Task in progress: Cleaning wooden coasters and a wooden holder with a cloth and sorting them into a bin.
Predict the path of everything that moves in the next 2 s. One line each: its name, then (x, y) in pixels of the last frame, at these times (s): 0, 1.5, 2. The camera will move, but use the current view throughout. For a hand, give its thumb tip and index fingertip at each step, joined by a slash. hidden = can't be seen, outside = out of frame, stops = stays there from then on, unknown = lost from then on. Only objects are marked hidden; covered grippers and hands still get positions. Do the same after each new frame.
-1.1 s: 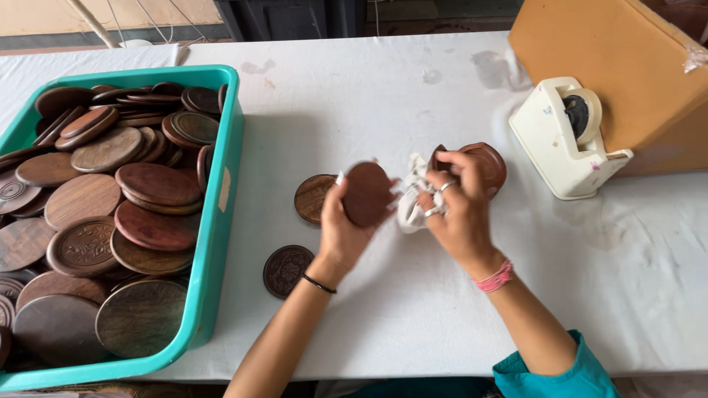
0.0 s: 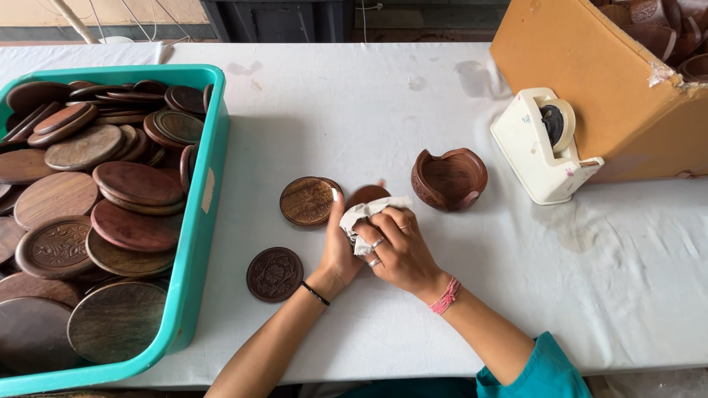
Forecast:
round reddish-brown wooden coaster: (367, 208) (349, 226) (343, 222)
left hand: (333, 193)/(376, 187) (323, 187)/(366, 174) (316, 186)/(368, 175)
right hand: (363, 240)/(363, 224) (369, 232)/(356, 204) (361, 238)/(349, 209)

